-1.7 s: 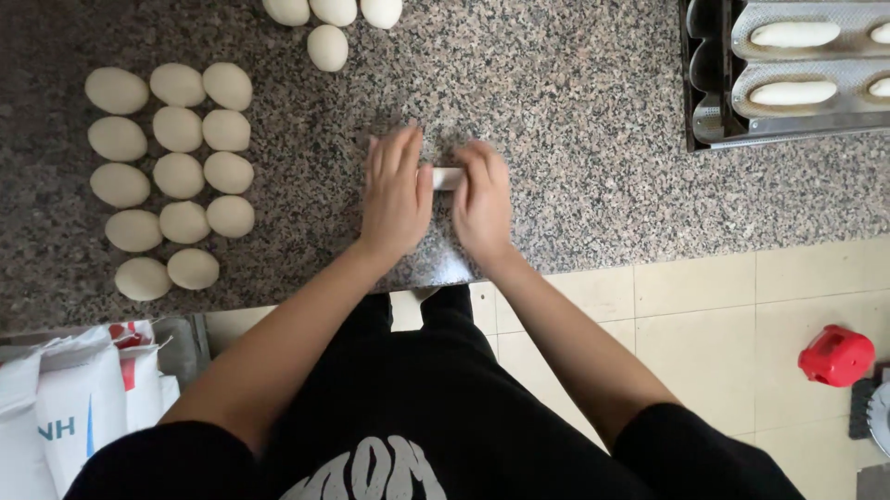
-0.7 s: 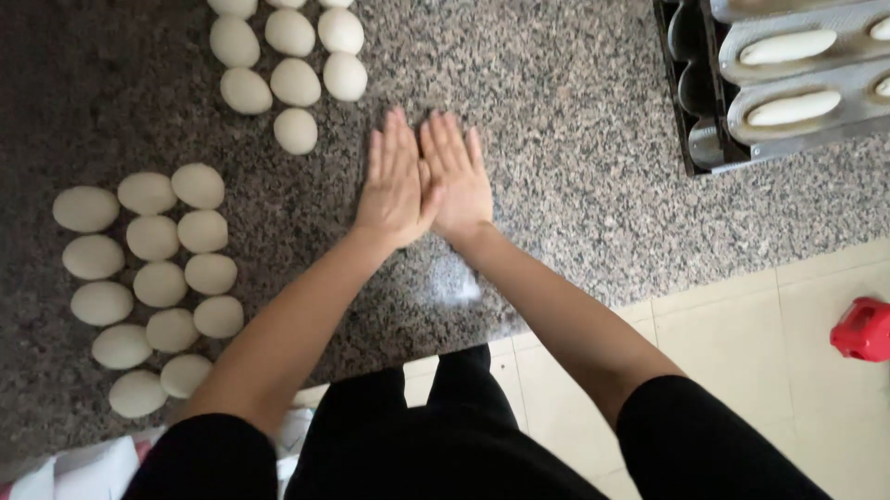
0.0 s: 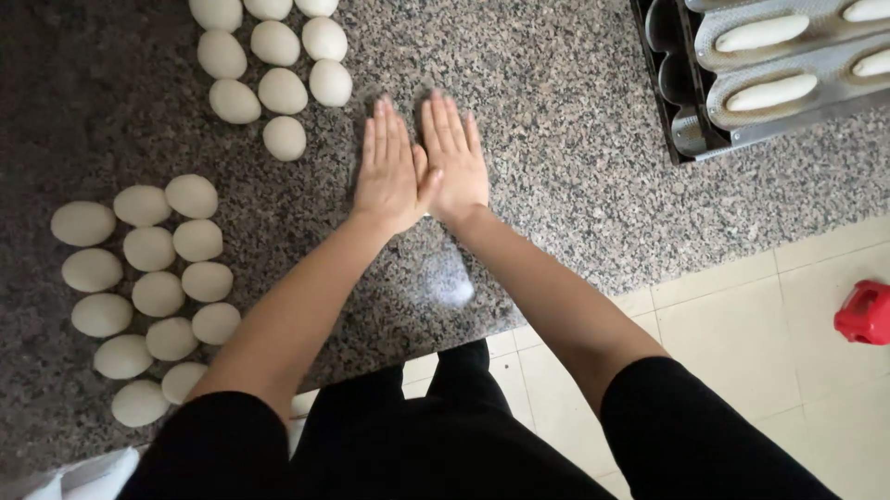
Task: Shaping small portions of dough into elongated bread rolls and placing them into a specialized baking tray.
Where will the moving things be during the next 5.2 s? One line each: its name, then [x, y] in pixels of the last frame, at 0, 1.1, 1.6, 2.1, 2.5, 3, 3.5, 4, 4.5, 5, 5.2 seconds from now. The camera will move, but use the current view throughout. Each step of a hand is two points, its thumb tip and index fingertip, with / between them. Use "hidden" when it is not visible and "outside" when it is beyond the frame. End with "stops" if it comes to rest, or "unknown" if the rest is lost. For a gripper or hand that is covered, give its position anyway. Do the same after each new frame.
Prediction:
elongated white dough roll: hidden [437, 274] [441, 248] [446, 223] [427, 303] [439, 328] [671, 335] outside outside outside outside
left hand: [435, 164]/[391, 116] [462, 334]/[437, 261] [466, 249]/[431, 178] [459, 202]/[422, 135] [423, 349]/[423, 298] [409, 339]/[416, 319] [637, 355]/[633, 328] outside outside outside outside
right hand: [416, 156]/[431, 107] [440, 293]/[442, 257] [429, 220]/[443, 176] [430, 182]/[457, 128] [442, 331]/[445, 290] [458, 342]/[463, 323] [692, 362]/[686, 330] outside outside outside outside

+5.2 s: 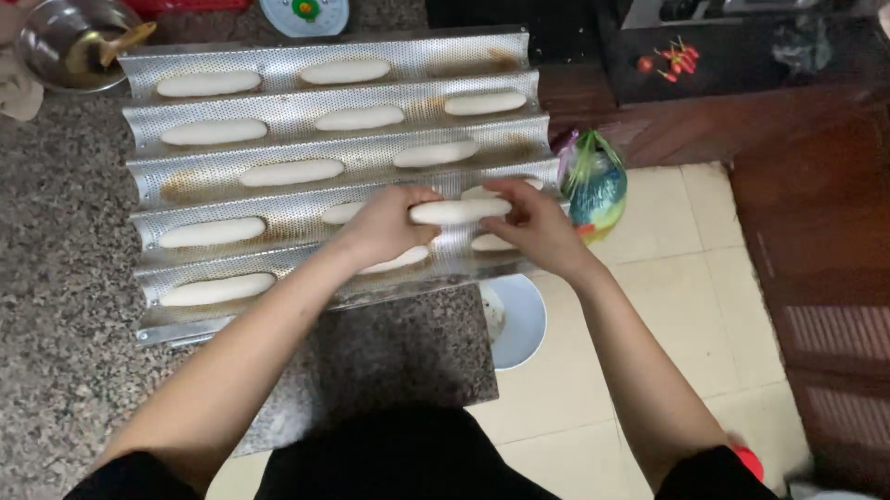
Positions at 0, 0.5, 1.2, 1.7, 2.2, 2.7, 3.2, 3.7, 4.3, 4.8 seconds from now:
elongated white dough roll: [460, 211] [473, 88] [471, 73] [454, 67] [460, 59] [215, 153] outside hidden hidden hidden
perforated metal baguette tray: [345, 167] [345, 167] [345, 167] [329, 193] [345, 164] [203, 274] outside outside outside outside
left hand: [438, 238]/[443, 209] [451, 101]/[453, 76] [357, 73]/[355, 50] [65, 256]/[74, 290] outside/[79, 242] outside outside unknown
right hand: [486, 227]/[484, 194] [493, 102]/[494, 81] [531, 106]/[538, 89] [541, 149]/[536, 168] [557, 141]/[553, 171] [430, 157]/[428, 177] outside outside outside unknown

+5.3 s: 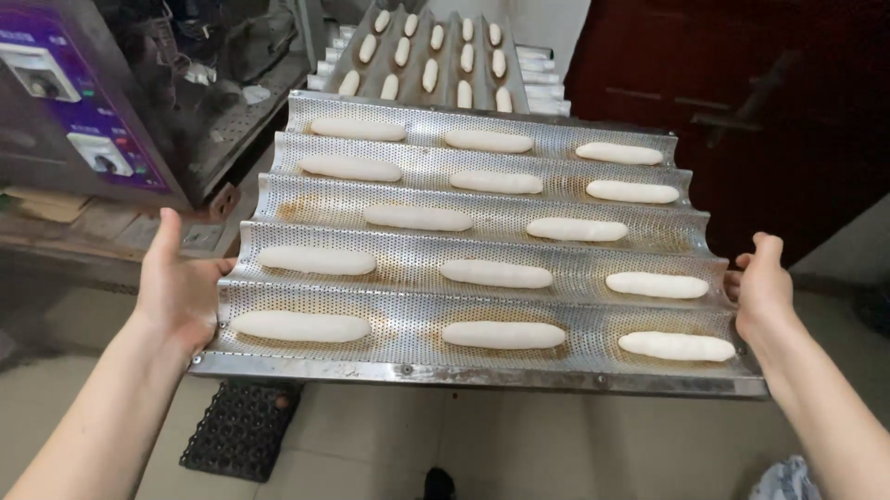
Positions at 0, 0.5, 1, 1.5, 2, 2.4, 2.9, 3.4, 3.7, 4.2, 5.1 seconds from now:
elongated white dough roll: [619, 153] [610, 70] [595, 48] [579, 55] [579, 55] hidden hidden hidden hidden hidden hidden
perforated metal baguette tray: [484, 226] [489, 106] [480, 81] [367, 96] [367, 96] [367, 96] hidden hidden hidden hidden hidden
left hand: [168, 211]/[271, 270] [209, 44]/[286, 124] [224, 15]/[287, 76] [219, 37]/[252, 72] [87, 174]/[94, 171] outside outside unknown
right hand: [760, 234]/[741, 260] [743, 133]/[724, 160] [721, 96]/[708, 123] [705, 86]/[698, 101] [413, 127]/[405, 129] [168, 273]/[165, 279] outside unknown

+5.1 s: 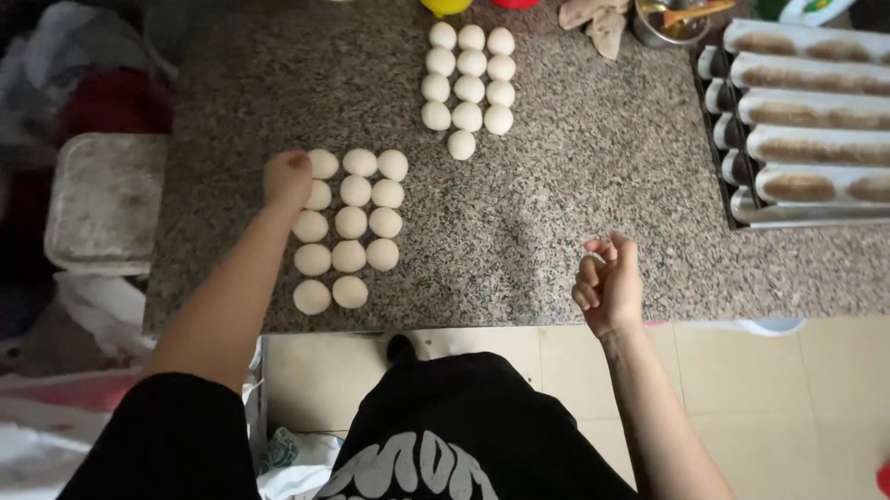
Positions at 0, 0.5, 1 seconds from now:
white dough ball: [320, 164] [337, 162] [580, 239]
left hand: [306, 158]/[304, 159] [350, 177]/[340, 162] [588, 244]/[574, 209]
right hand: [618, 233]/[591, 248] [645, 264]/[623, 273] [619, 216]/[570, 228]

